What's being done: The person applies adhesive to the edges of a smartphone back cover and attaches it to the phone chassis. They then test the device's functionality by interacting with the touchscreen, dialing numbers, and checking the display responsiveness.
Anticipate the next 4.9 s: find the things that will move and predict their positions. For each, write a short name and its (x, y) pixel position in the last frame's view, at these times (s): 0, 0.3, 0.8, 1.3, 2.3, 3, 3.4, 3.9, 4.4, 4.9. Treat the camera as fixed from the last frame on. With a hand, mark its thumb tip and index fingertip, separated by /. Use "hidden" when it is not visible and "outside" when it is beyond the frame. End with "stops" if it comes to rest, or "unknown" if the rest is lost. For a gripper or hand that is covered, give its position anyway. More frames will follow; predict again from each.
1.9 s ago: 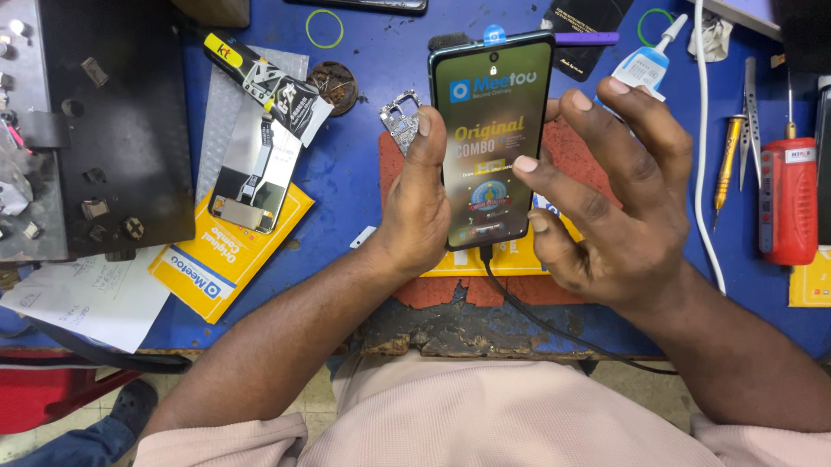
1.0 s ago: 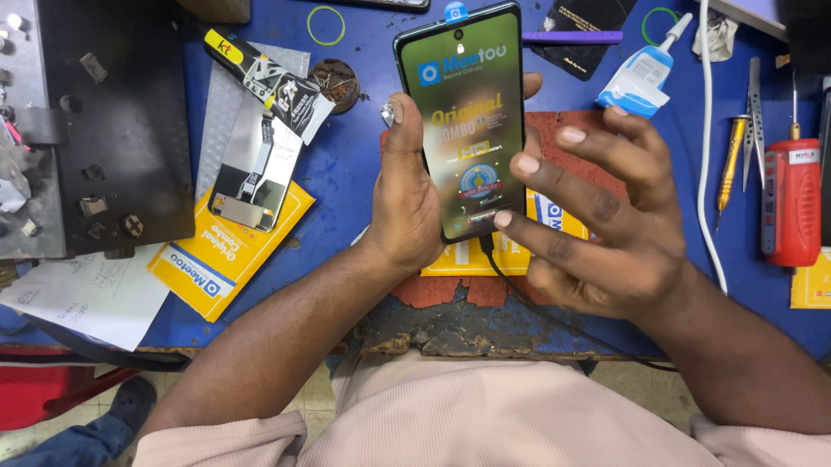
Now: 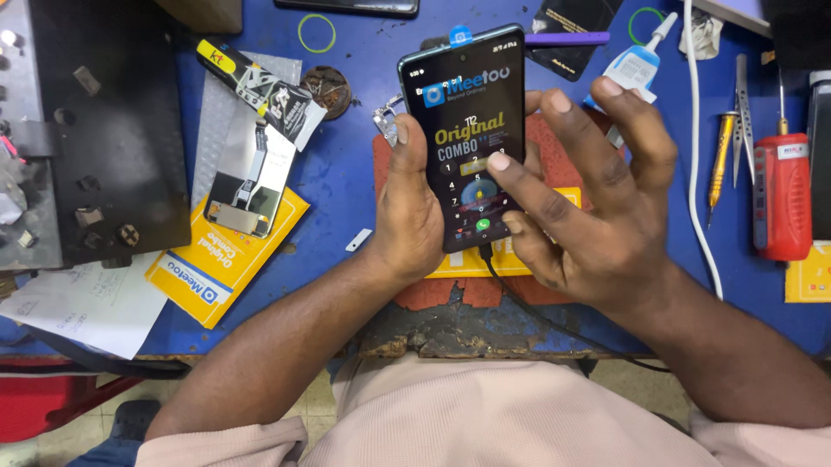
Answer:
mint green smartphone: (469, 140) (464, 133) (465, 141) (461, 133) (452, 130) (450, 127) (494, 168) (469, 140) (460, 132) (463, 133)
left hand: (390, 118)/(517, 119) (383, 110)/(513, 111) (388, 118)/(507, 96) (380, 109)/(510, 105) (364, 103)/(502, 96) (362, 100)/(507, 101) (429, 142)/(505, 141) (388, 113)/(520, 116) (373, 107)/(504, 106) (383, 104)/(507, 115)
right hand: (509, 204)/(494, 159) (520, 195)/(498, 170) (476, 236)/(455, 207) (524, 207)/(499, 189) (534, 203)/(519, 191) (541, 190)/(560, 190) (517, 183)/(560, 102) (523, 212)/(517, 177) (504, 238)/(486, 229) (528, 205)/(497, 188)

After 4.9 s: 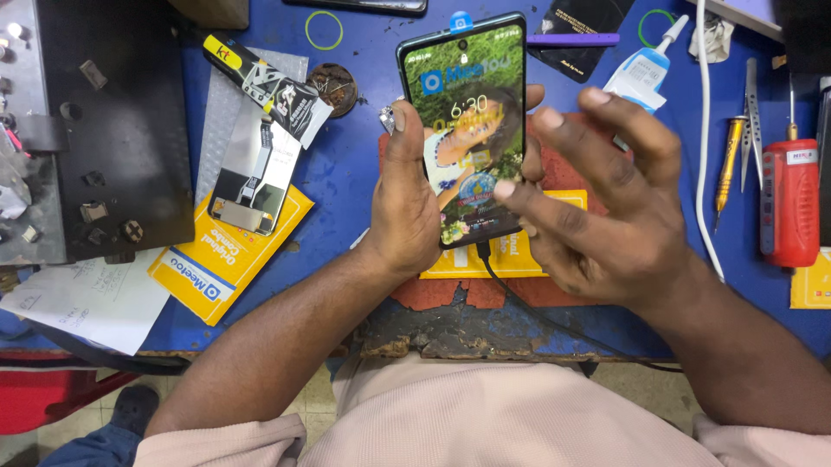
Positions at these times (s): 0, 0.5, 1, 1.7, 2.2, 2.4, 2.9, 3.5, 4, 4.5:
mint green smartphone: (470, 132) (476, 141) (463, 128) (448, 126) (449, 125) (449, 125) (450, 126) (451, 128) (472, 136) (471, 133)
left hand: (391, 103)/(514, 114) (398, 114)/(495, 102) (377, 98)/(510, 108) (359, 95)/(500, 89) (357, 93)/(504, 88) (358, 93)/(502, 93) (358, 95)/(501, 95) (360, 98)/(503, 92) (395, 117)/(508, 115) (390, 107)/(508, 95)
right hand: (534, 205)/(503, 188) (513, 200)/(520, 138) (542, 191)/(531, 161) (543, 232)/(522, 221) (549, 235)/(536, 232) (547, 234)/(534, 234) (534, 233)/(517, 232) (541, 238)/(523, 238) (500, 219)/(485, 182) (539, 197)/(530, 156)

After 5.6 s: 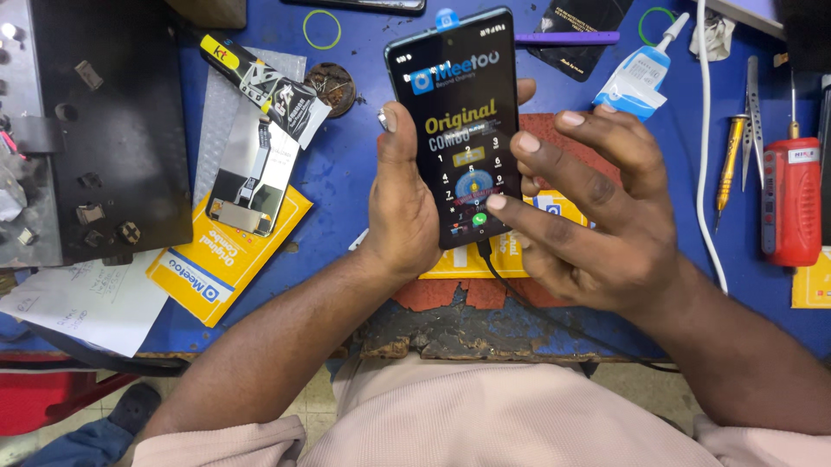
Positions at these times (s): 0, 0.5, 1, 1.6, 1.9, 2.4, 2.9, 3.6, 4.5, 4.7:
mint green smartphone: (461, 130) (477, 145) (470, 144) (468, 141) (465, 130) (484, 123) (478, 126) (518, 103) (559, 59) (563, 54)
white paper slip: (91, 298) (91, 298) (91, 298) (91, 298) (91, 298) (91, 298) (91, 298) (91, 298) (155, 306) outside
left hand: (378, 104)/(497, 86) (402, 124)/(498, 127) (391, 117)/(515, 115) (392, 117)/(508, 99) (382, 105)/(508, 107) (403, 89)/(506, 88) (400, 82)/(510, 79) (419, 56)/(502, 27) (127, 333)/(62, 321) outside
right hand: (531, 219)/(497, 207) (498, 226)/(490, 175) (514, 219)/(495, 187) (496, 238)/(475, 214) (533, 214)/(506, 198) (506, 230)/(474, 214) (575, 169)/(579, 148) (539, 161)/(534, 144) (578, 127)/(574, 114) (579, 128)/(579, 115)

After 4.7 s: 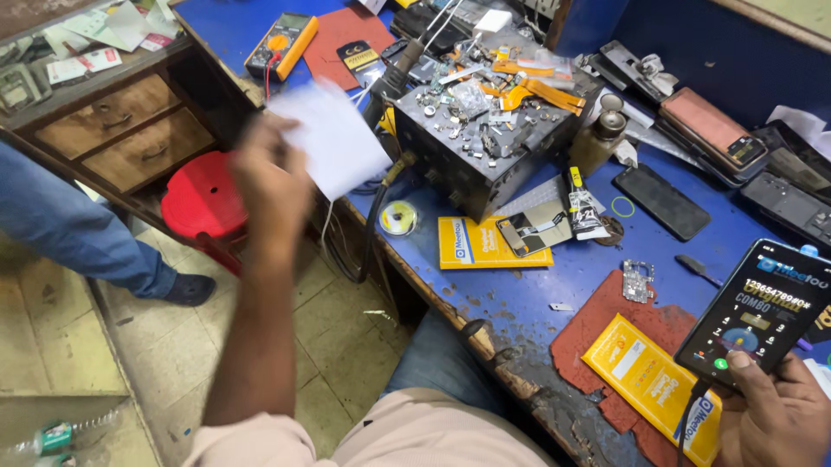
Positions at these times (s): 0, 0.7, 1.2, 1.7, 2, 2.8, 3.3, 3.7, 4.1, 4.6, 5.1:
mint green smartphone: (758, 315) (790, 326) (778, 337) (751, 316) (705, 304) (739, 341) (745, 379) (760, 349) (772, 348) (756, 348) (743, 350)
white paper slip: (330, 137) outside hidden hidden hidden hidden hidden hidden hidden hidden hidden
left hand: (291, 150)/(296, 126) (217, 19)/outside outside (765, 228)/(784, 201) (708, 242)/(720, 194) (747, 306)/(757, 297) (740, 332)/(750, 317) (729, 267)/(761, 290) (750, 288)/(773, 289) (751, 291)/(754, 299) (749, 295)/(743, 301)
right hand: (735, 360)/(741, 353) (762, 371)/(768, 363) (755, 379)/(756, 361) (730, 355)/(735, 347) (695, 335)/(694, 315) (714, 396)/(725, 372) (744, 426)/(735, 377) (717, 399)/(768, 360) (710, 385)/(763, 344) (709, 382)/(744, 348) (701, 378)/(729, 347)

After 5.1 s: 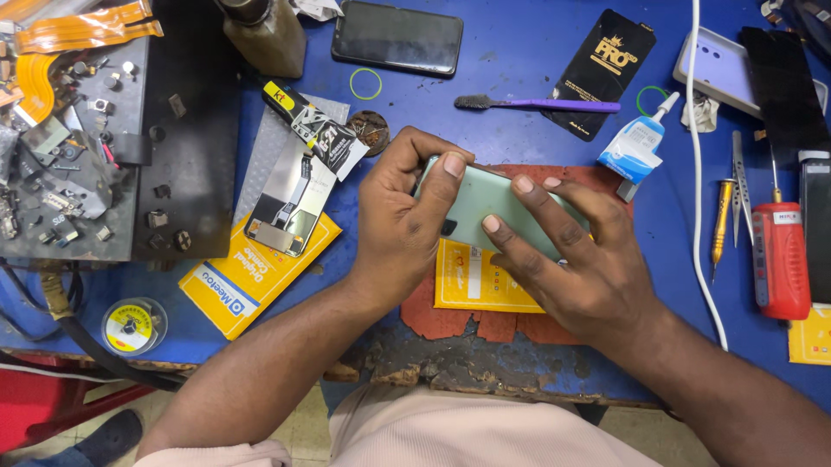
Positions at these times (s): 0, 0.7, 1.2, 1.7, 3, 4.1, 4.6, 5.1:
mint green smartphone: (500, 213) (503, 216) (503, 214) (507, 213) (507, 236) (522, 246) (516, 242) (502, 228)
left hand: (457, 159)/(463, 163) (468, 173)/(468, 173) (443, 152)/(479, 159) (442, 154)/(471, 154) (501, 231)/(504, 205) (508, 262)/(513, 233) (502, 256)/(502, 229) (477, 243)/(469, 214)
right hand: (500, 257)/(487, 221) (505, 256)/(495, 218) (512, 270)/(493, 219) (525, 238)/(504, 201) (535, 268)/(523, 224) (545, 255)/(550, 238) (546, 261)/(560, 226) (560, 251)/(572, 223)

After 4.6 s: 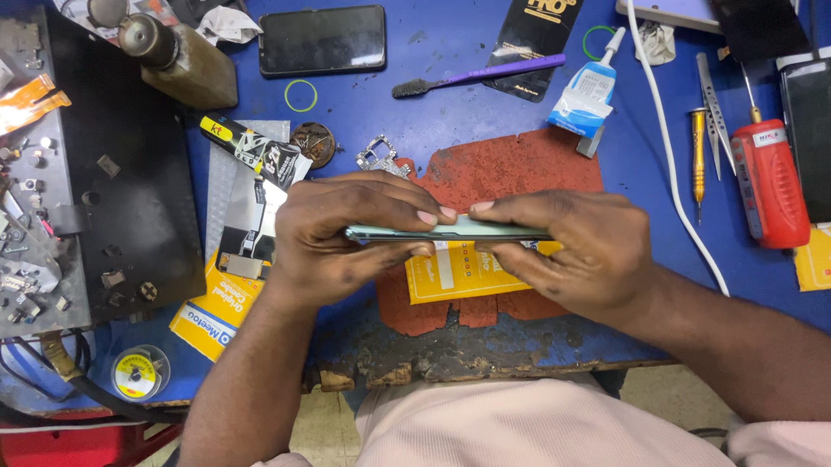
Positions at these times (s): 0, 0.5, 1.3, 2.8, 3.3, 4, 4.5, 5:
mint green smartphone: (448, 231) (424, 221) (438, 227) (451, 248) (446, 187) (444, 197) (438, 211) (431, 231)
left hand: (432, 250)/(423, 223) (394, 245)/(376, 216) (421, 248)/(427, 213) (346, 200)/(378, 185) (326, 163)/(386, 126) (388, 191)/(384, 141) (404, 202)/(384, 173) (395, 227)/(368, 217)
right hand: (491, 242)/(494, 205) (503, 230)/(505, 199) (485, 252)/(475, 223) (512, 258)/(456, 210) (477, 230)/(476, 186) (476, 238)/(478, 195) (481, 240)/(478, 199) (477, 241)/(462, 209)

